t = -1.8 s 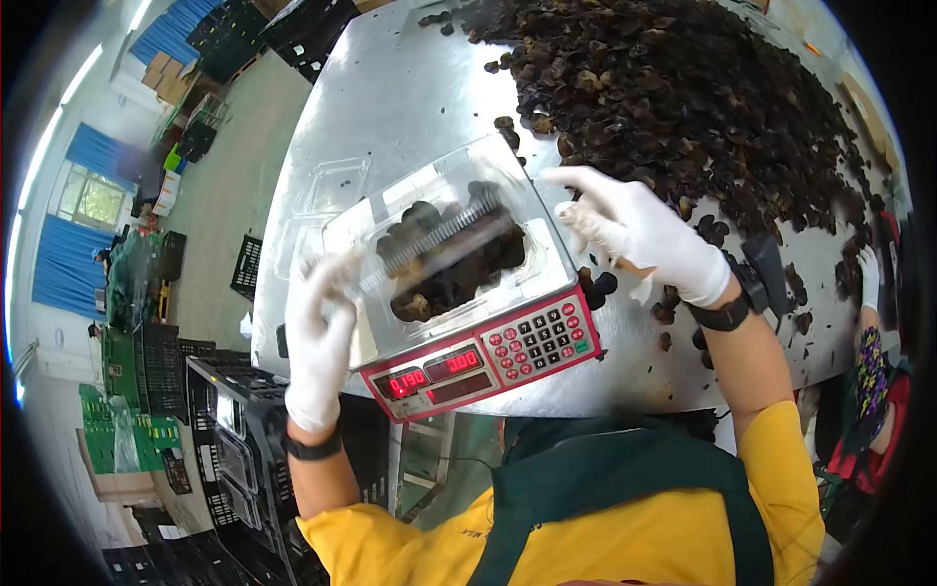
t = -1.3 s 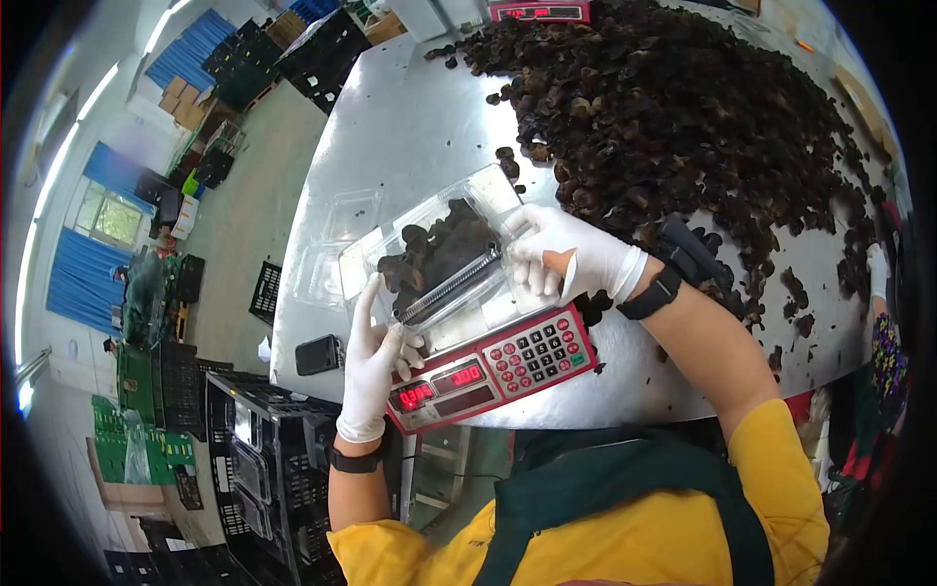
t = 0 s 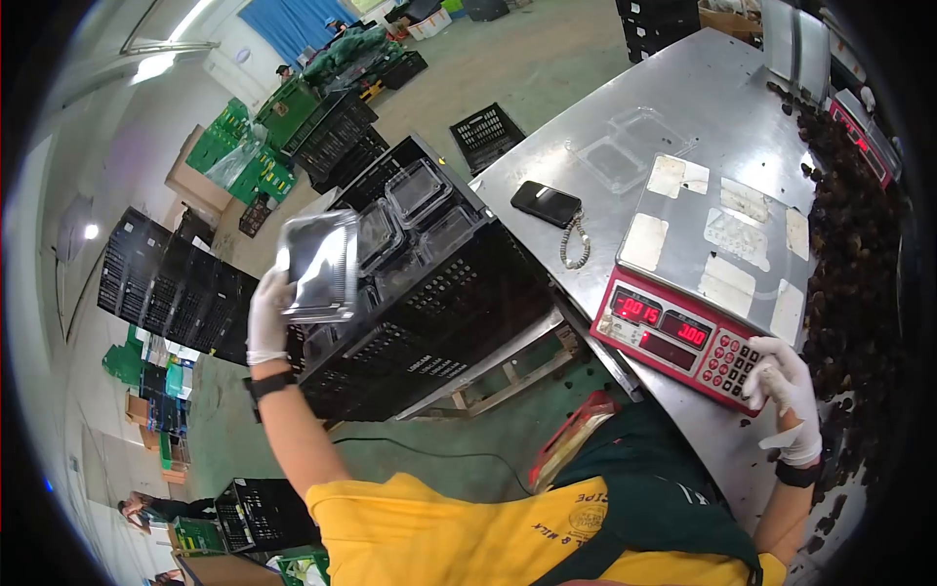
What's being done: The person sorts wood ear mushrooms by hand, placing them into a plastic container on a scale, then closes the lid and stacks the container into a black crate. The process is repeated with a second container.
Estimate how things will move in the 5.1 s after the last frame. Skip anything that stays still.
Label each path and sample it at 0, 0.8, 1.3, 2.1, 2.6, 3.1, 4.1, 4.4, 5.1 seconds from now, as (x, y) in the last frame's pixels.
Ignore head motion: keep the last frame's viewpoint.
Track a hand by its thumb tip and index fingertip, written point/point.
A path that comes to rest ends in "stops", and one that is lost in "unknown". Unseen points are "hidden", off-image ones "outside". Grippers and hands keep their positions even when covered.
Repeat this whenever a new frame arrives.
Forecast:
clear plastic clamshell container: (319, 267) (423, 201) hidden hidden hidden hidden hidden hidden hidden
clear plastic clamshell container: (630, 151) (630, 151) (626, 136) (803, 268) (814, 283) (812, 280) (741, 238) (757, 247) (771, 245)
handful of wood ear mushrooms: hidden hidden hidden hidden (853, 400) (850, 440) (856, 405) (867, 370) (756, 271)
left hand: (280, 273)/(291, 264) (414, 179)/(414, 164) (613, 156)/(612, 159) (768, 332)/(788, 294) (784, 350)/(798, 305) (786, 324)/(802, 282) (688, 266)/(718, 241) (706, 304)/(737, 283) (745, 318)/(765, 309)
right hand: (764, 361)/(753, 345) (803, 416)/(794, 409) (766, 495)/(765, 492) (834, 492)/(841, 484) (852, 421)/(863, 390) (853, 443)/(870, 423) (866, 397)/(861, 392) (883, 360)/(874, 352) (804, 315)/(816, 273)

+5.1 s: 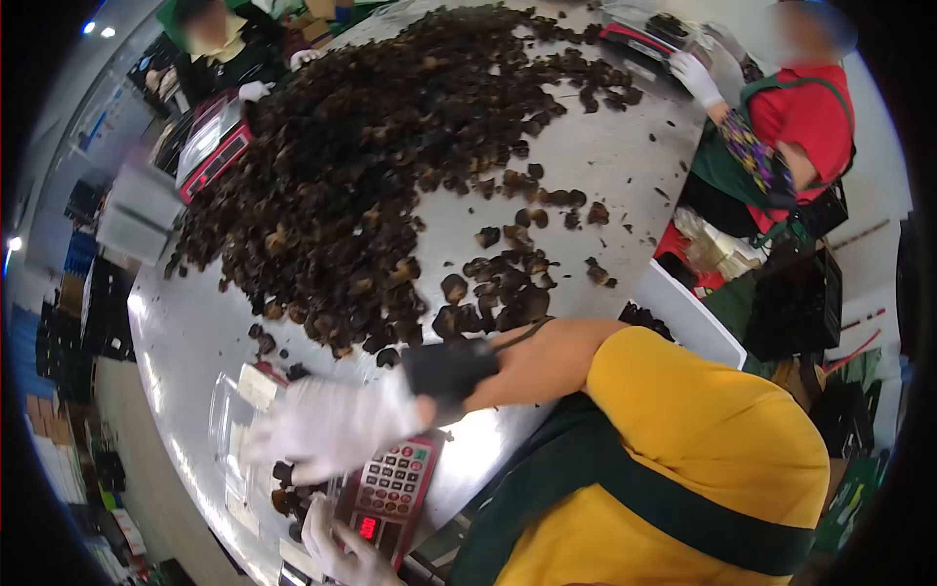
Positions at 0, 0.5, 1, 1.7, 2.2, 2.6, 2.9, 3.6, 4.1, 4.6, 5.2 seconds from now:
handful of wood ear mushrooms: hidden (536, 182) (486, 241) (398, 305) (465, 230) (443, 230) (456, 228) (446, 246) (420, 371) (283, 519) (297, 471)
left hand: (331, 523)/(317, 502) (370, 480)/(347, 457) (483, 328)/(482, 303) (526, 328)/(523, 316) (432, 358)/(423, 342) (409, 311)/(387, 293) (420, 314)/(409, 303) (440, 371)/(441, 362) (427, 394)/(398, 367) (280, 513)/(248, 500) (303, 518)/(263, 482)
right hand: (308, 476)/(265, 456) (540, 190)/(522, 177) (491, 233)/(471, 233) (404, 306)/(377, 301) (457, 247)/(452, 238) (427, 241)/(429, 236) (435, 234)/(430, 235) (421, 254)/(432, 257) (415, 379)/(423, 395) (253, 505)/(262, 487) (418, 282)/(382, 255)

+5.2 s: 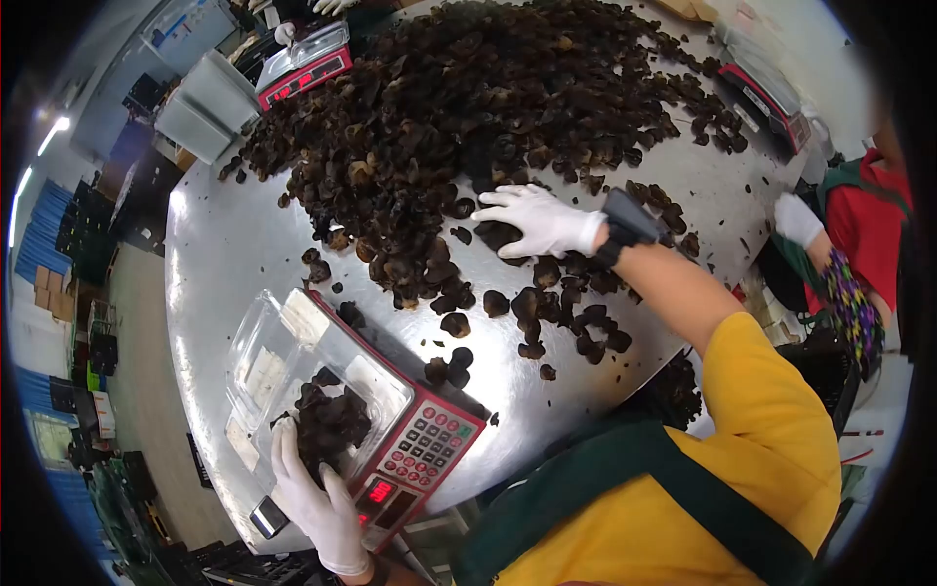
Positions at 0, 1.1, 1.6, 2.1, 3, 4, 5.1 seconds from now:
clear plastic clamshell container: (303, 393) (305, 396) (301, 394) (302, 400) (277, 415) (298, 389) (300, 386)
handful of wood ear mushrooms: (498, 233) (442, 266) (402, 227) (488, 227) (300, 433) (325, 405) (325, 405)
left hand: (322, 472)/(289, 425) (311, 473)/(274, 438) (313, 470)/(278, 436) (314, 476)/(280, 439) (287, 460)/(247, 431) (326, 448)/(286, 413) (312, 435)/(282, 404)
right hand: (507, 255)/(476, 217) (443, 280)/(433, 255) (407, 232)/(393, 215) (500, 244)/(454, 213) (304, 444)/(277, 424) (461, 164)/(437, 155) (522, 176)/(487, 173)

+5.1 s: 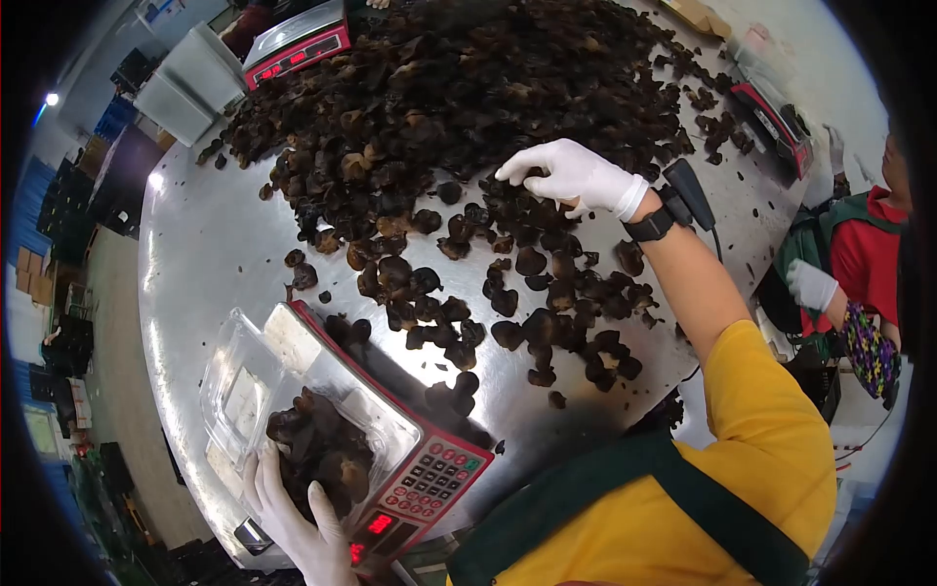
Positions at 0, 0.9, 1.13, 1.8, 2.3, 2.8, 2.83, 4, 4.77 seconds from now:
handful of wood ear mushrooms: (536, 185) (390, 274) (418, 252) (381, 258) (391, 255) (276, 474) (280, 491) (299, 474) hidden
left hand: (309, 480)/(272, 447) (313, 481)/(273, 450) (315, 484)/(273, 454) (315, 484)/(273, 451) (314, 487)/(273, 454) (259, 538)/(215, 488) (270, 531)/(218, 486) (274, 543)/(205, 506) (290, 520)/(224, 456)
right hand: (545, 188)/(505, 180) (392, 282)/(385, 267) (404, 248)/(409, 248) (406, 258)/(364, 234) (403, 256)/(388, 245) (295, 465)/(253, 456) (297, 470)/(262, 461) (330, 423)/(312, 413) (351, 457)/(307, 428)

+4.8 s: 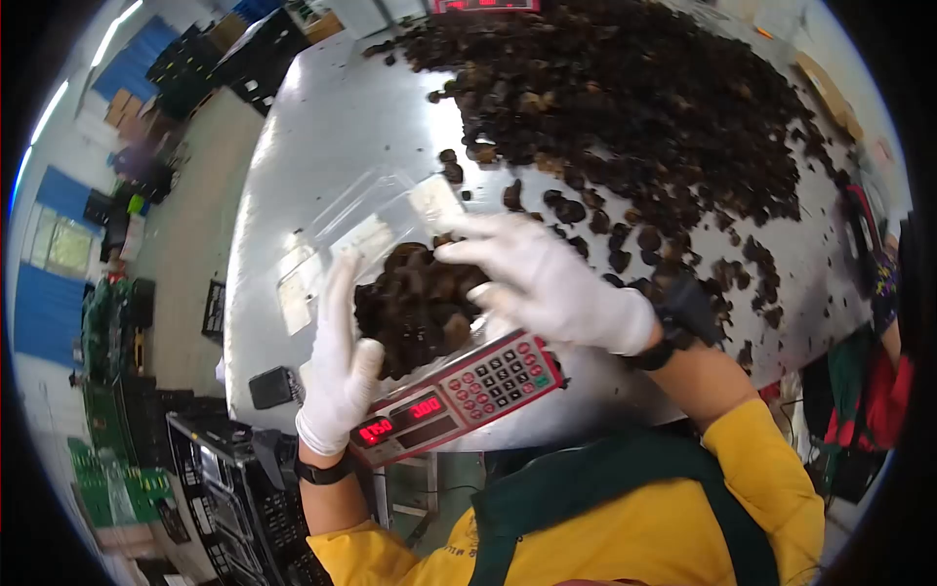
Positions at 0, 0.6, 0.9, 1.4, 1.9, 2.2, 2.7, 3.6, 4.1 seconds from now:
clear plastic clamshell container: (403, 281) (386, 276) (404, 307) (412, 302) (420, 303) (457, 328) (457, 335) (298, 475) (275, 552)
left hand: (381, 335)/(341, 257) (294, 269)/(270, 230) (326, 363)/(311, 315) (383, 390)/(336, 345) (387, 390)/(340, 338) (426, 423)/(374, 362) (420, 432)/(366, 379) (271, 529)/(239, 495) (246, 507)/(254, 514)
right hand: (479, 296)/(455, 254) (509, 325)/(482, 309) (465, 376)/(439, 349) (498, 284)/(479, 230) (512, 299)/(479, 253) (554, 332)/(529, 269) (563, 342)/(529, 283) (459, 440)/(426, 353) (556, 346)/(528, 312)

